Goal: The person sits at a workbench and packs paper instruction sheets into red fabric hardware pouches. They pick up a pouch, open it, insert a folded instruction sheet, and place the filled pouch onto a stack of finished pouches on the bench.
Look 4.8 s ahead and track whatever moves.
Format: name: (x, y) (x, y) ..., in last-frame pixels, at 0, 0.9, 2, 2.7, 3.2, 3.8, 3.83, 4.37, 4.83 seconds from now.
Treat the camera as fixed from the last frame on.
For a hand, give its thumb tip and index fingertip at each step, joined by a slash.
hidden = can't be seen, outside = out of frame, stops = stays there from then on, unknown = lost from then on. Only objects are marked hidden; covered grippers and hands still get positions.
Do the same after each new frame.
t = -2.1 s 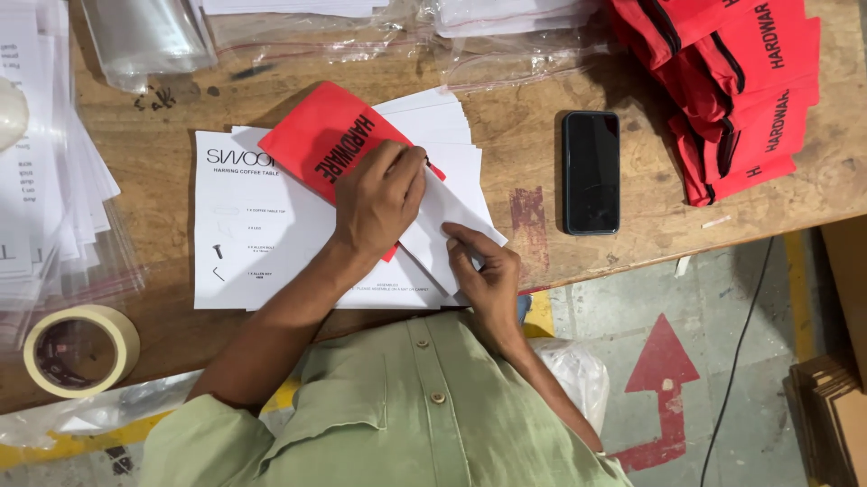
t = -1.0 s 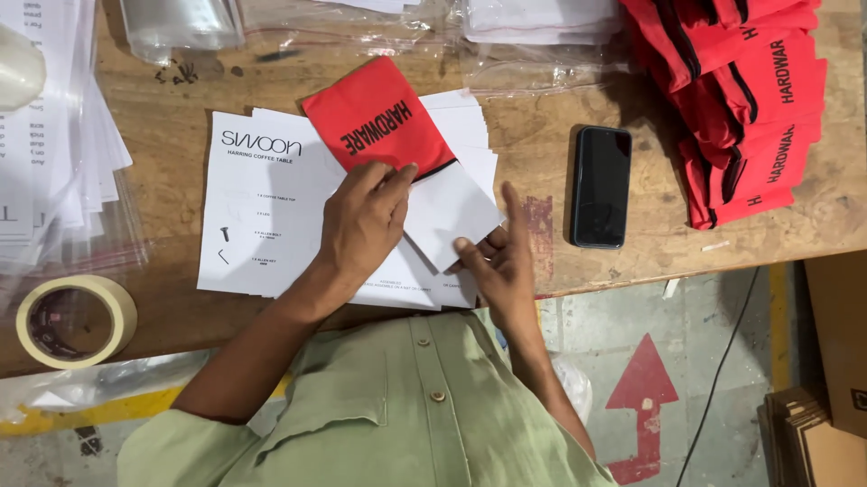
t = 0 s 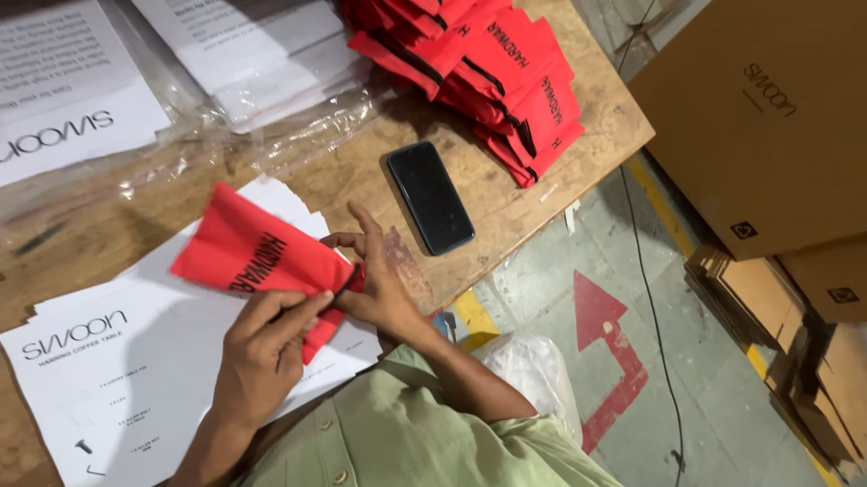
red HARDWARE pouch: (264, 260) outside hidden hidden hidden hidden hidden hidden hidden
right hand: (328, 287)/(342, 233) outside (198, 322)/(184, 304) (196, 318)/(182, 298) (199, 314)/(185, 295) (200, 314)/(188, 294) (200, 314)/(188, 293) (199, 312)/(187, 288) (189, 308)/(173, 286)

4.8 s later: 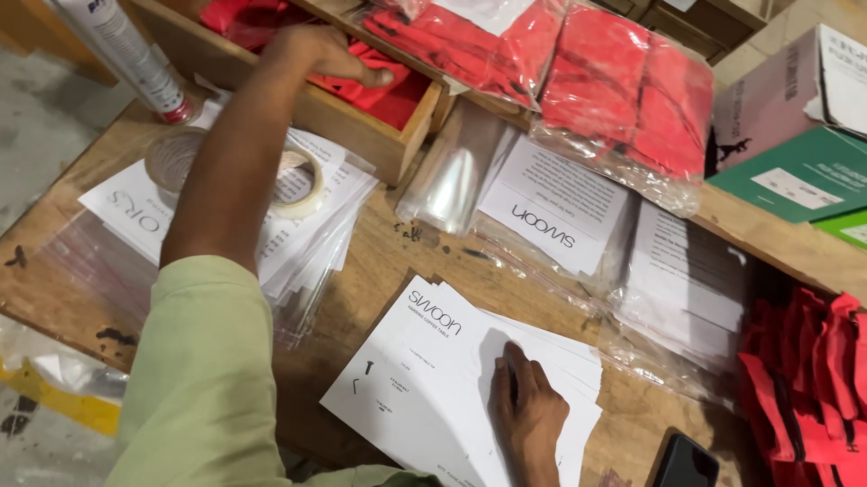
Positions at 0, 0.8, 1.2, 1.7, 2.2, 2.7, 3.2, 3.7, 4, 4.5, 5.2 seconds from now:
thick bunch of red pouches: (363, 78) (380, 72) (372, 56) (470, 149) (601, 272) (708, 308) (673, 229) (673, 241) stops
small bunch of red pouches: hidden hidden hidden hidden hidden hidden hidden (310, 60) (377, 88) (373, 82) (351, 80)
left hand: (385, 94)/(364, 40) (334, 93)/(356, 59) (307, 64)/(330, 45) unknown
right hand: (505, 364)/(513, 345) (507, 364)/(514, 347) (511, 360)/(517, 344) (513, 356)/(519, 342) (527, 359)/(532, 347) (544, 365)/(552, 350) (511, 365)/(515, 343) (508, 372)/(513, 357) (509, 371)/(515, 357) (509, 370)/(516, 355) (511, 365)/(518, 349)

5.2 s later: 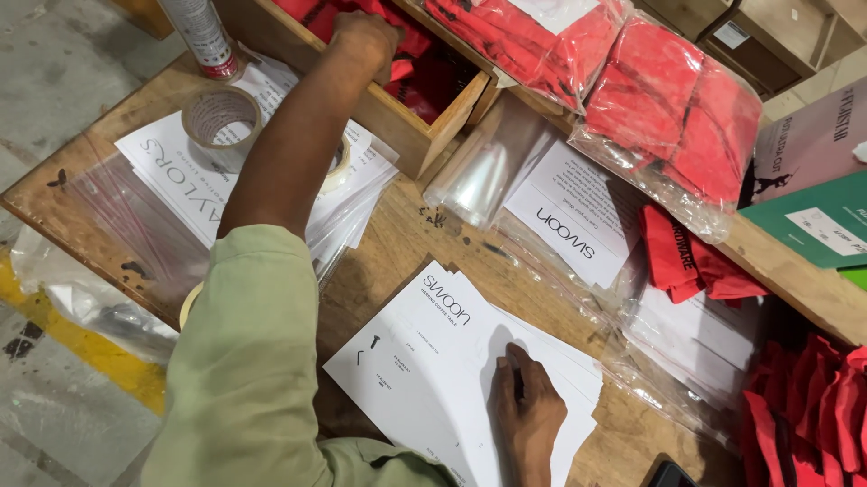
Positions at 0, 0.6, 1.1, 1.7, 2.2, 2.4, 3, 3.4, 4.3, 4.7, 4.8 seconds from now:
wooden drawer: (373, 78) (373, 78) (373, 78) (373, 78) (373, 78) (373, 78) (379, 64) (466, 135) (428, 137) (384, 138) (384, 138)
small bunch of red pouches: (386, 57) (393, 47) (401, 35) (599, 177) (708, 317) (725, 327) (670, 320) stops
left hand: (374, 76)/(397, 38) (386, 31)/(389, 32) outside (583, 182)/(571, 168) (681, 317)/(708, 317) (657, 305)/(727, 300) (444, 149)/(413, 91) (461, 155)/(454, 130) (519, 464)/(546, 448) (491, 469)/(513, 459) (480, 469)/(499, 456)
right hand: (506, 361)/(515, 347) (509, 367)/(516, 352) (508, 362)/(516, 348) (517, 361)/(522, 347) (523, 361)/(531, 345) (521, 367)/(529, 350) (503, 356)/(507, 341) (509, 348)/(514, 337) (597, 402)/(618, 388) (575, 408)/(583, 393) unknown

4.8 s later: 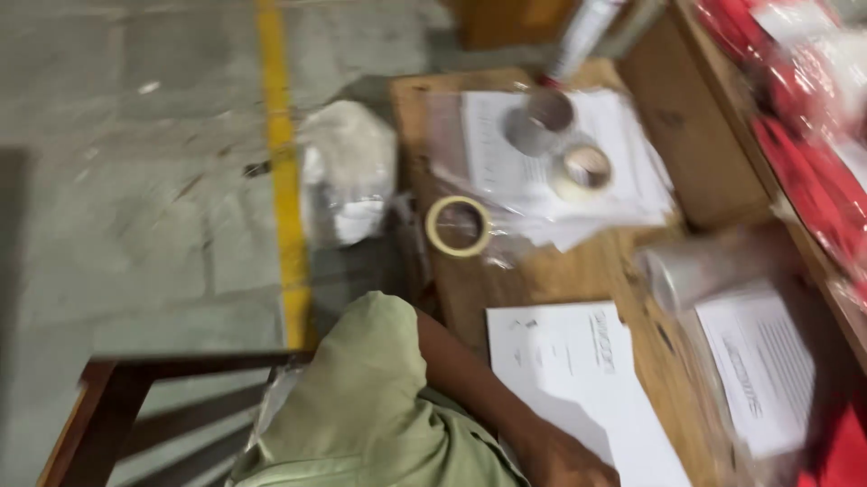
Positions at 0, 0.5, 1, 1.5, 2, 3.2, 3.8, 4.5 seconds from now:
Swoon coffee table instruction sheet: (583, 399) (583, 399) (583, 399) (583, 399) (583, 399) (594, 301) (591, 308) (586, 307)
left hand: (566, 467)/(591, 469) (577, 483)/(590, 483) (631, 399)/(651, 401) (610, 397)/(644, 402) (642, 380)/(667, 381) (654, 364)/(672, 299) (651, 360)/(672, 303) (646, 362)/(671, 312)

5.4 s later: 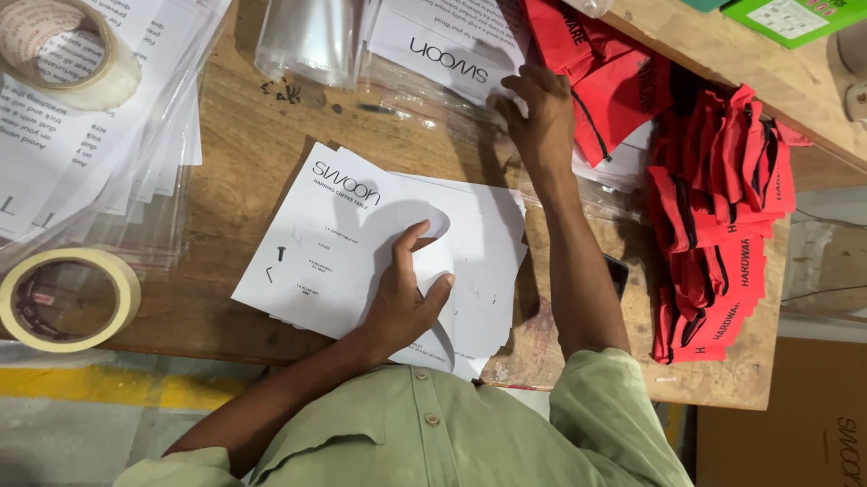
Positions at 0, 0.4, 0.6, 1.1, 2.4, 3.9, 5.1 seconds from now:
Swoon coffee table instruction sheet: (355, 257) (354, 258) (354, 258) (358, 258) (360, 257) (368, 294) (368, 294)
stack of Swoon care sheets in plastic sleeve: (444, 43) (444, 43) (444, 43) (444, 43) (455, 9) (464, 258) (460, 178)
left hand: (449, 279)/(423, 224) (451, 279)/(426, 224) (450, 281)/(428, 224) (450, 281)/(429, 227) (450, 285)/(431, 228) (357, 82)/(369, 75) (412, 145)/(402, 72)
right hand: (509, 98)/(511, 79) (514, 96)/(503, 92) (492, 99)/(492, 72) (495, 83)/(491, 61) (499, 54)/(501, 51) (537, 297)/(534, 288) (491, 239)/(527, 159)

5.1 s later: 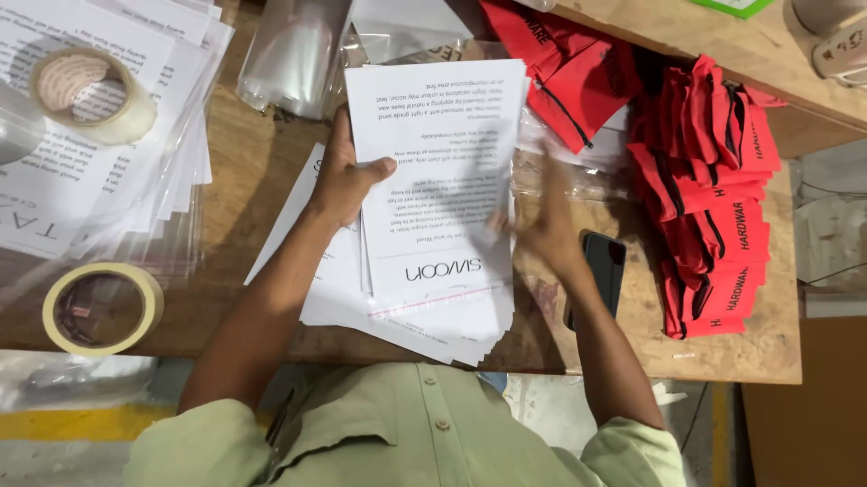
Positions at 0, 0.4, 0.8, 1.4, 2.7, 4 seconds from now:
stack of Swoon care sheets in plastic sleeve: (436, 183) (446, 185) (445, 192) (441, 135) (425, 43) (398, 52)
single Swoon care sheet: hidden hidden hidden hidden (430, 34) (413, 17)
left hand: (392, 163)/(374, 99) (396, 173)/(375, 102) (398, 175)/(381, 101) (380, 151)/(355, 91) (403, 191)/(399, 144) (406, 275)/(412, 241)
right hand: (477, 238)/(498, 160) (528, 184)/(531, 134) (558, 151)/(506, 141) (483, 121)/(481, 101) (396, 102)/(404, 31) (415, 53)/(423, 54)

